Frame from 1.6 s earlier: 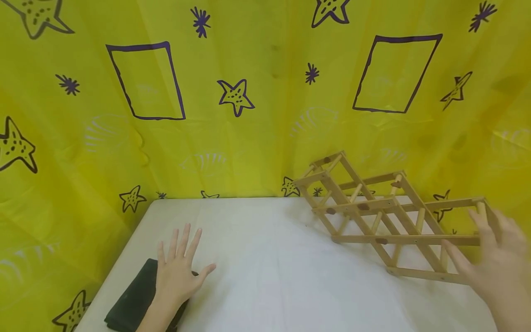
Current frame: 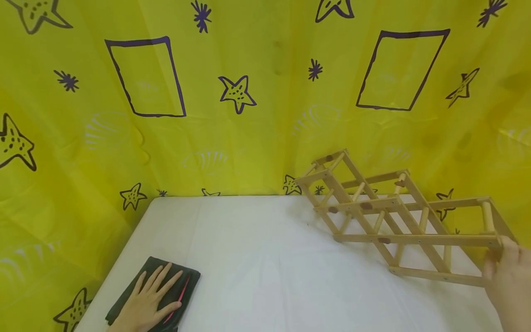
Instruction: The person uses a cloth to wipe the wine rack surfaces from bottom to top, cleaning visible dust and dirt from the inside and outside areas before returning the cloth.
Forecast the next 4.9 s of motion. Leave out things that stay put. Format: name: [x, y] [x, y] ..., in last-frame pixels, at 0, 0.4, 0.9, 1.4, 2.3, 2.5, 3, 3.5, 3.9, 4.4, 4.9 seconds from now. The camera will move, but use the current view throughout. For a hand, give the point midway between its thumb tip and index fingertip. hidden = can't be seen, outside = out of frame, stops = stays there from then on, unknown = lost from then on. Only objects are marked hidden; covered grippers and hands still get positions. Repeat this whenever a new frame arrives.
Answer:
dark green cloth: [155, 294] [155, 294] [156, 293] [159, 293] [176, 282] [182, 277] [185, 275] [189, 273] [196, 267] [211, 246] [214, 227]
wooden lattice wine rack: [401, 219] [401, 219] [400, 219] [400, 219] [395, 217] [395, 217] [395, 217] [395, 217] [395, 217] [390, 219] [367, 225]
left hand: [185, 289] [185, 294] [184, 293] [187, 298] [201, 277] [207, 274] [209, 274] [212, 273] [219, 267] [230, 247] [233, 228]

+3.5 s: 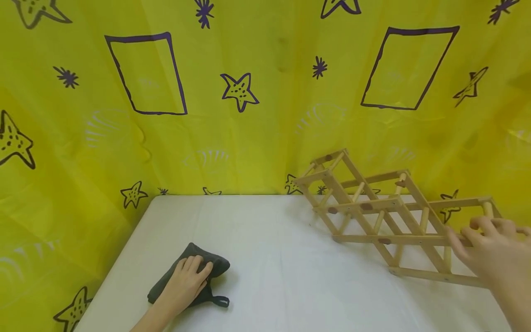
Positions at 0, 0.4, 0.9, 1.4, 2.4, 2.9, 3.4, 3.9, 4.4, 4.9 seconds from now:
dark green cloth: [190, 275] [198, 269] [213, 248] [216, 228] [225, 195] [239, 195] [241, 195] [239, 193] [238, 192] [233, 191]
wooden lattice wine rack: [401, 219] [401, 219] [395, 221] [372, 227] [331, 233] [329, 233] stops
left hand: [213, 274] [220, 268] [232, 248] [235, 228] [244, 196] [255, 193] [256, 188] [256, 187] [257, 185] [248, 179]
right hand: [468, 230] [469, 231] [466, 231] [449, 236] [411, 236] [406, 234] stops

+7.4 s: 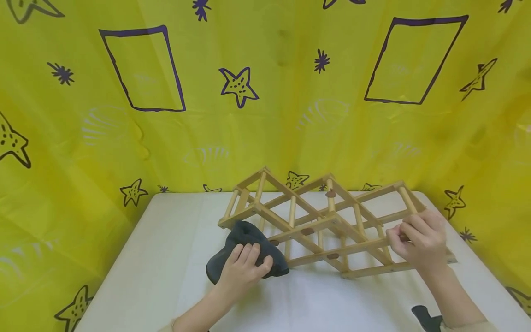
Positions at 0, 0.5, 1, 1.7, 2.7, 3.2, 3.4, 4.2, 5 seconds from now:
dark green cloth: [246, 254] [242, 249] [248, 236] [247, 232] [245, 234] [245, 234] [251, 231] [252, 231] [248, 234]
wooden lattice wine rack: [326, 226] [316, 218] [310, 214] stops
left hand: [267, 258] [263, 251] [269, 238] [270, 231] [261, 229] [262, 228] [268, 226] stops
right hand: [406, 230] [390, 220] [378, 214] [373, 209] [375, 220] stops

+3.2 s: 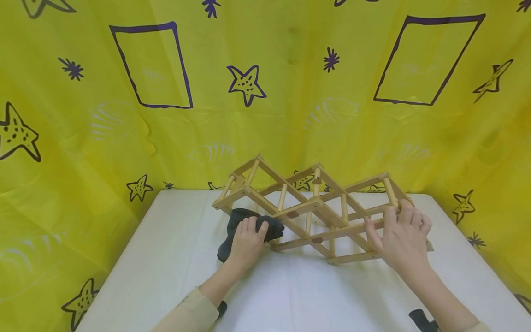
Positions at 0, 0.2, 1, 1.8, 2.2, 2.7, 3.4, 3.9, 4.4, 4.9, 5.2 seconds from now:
dark green cloth: [250, 233] [256, 231] [257, 230] [253, 233] [239, 240] [256, 236] [281, 223] [282, 221] [279, 226] [273, 228] [286, 222]
left hand: [267, 227] [273, 226] [276, 226] [273, 229] [263, 233] [276, 234] [306, 222] [309, 218] [303, 218] [296, 217] [309, 213]

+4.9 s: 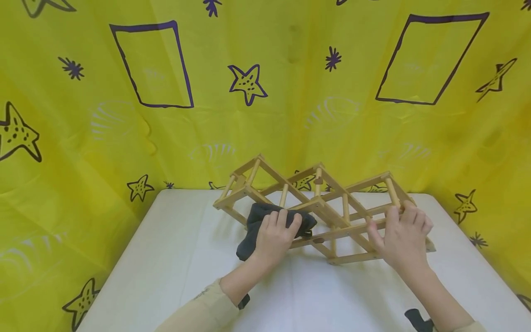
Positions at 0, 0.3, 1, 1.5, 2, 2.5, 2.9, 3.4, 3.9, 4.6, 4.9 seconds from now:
dark green cloth: [274, 229] [287, 222] [271, 230] [272, 231] [277, 230] [267, 234] [272, 225] [283, 180] [293, 173] [299, 176] [298, 177]
left hand: [298, 217] [311, 213] [295, 216] [296, 218] [299, 215] [291, 220] [298, 217] [315, 189] [326, 175] [333, 182] [331, 186]

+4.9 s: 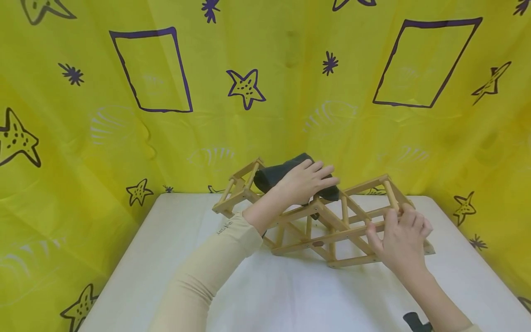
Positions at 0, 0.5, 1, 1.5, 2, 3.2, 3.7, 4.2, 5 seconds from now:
dark green cloth: [297, 180] [296, 181] [297, 181] [296, 183] [298, 177] [294, 181] [292, 182] [292, 219] [293, 260]
left hand: [329, 188] [329, 188] [329, 188] [331, 191] [328, 184] [324, 184] [324, 191] [329, 226] [326, 269]

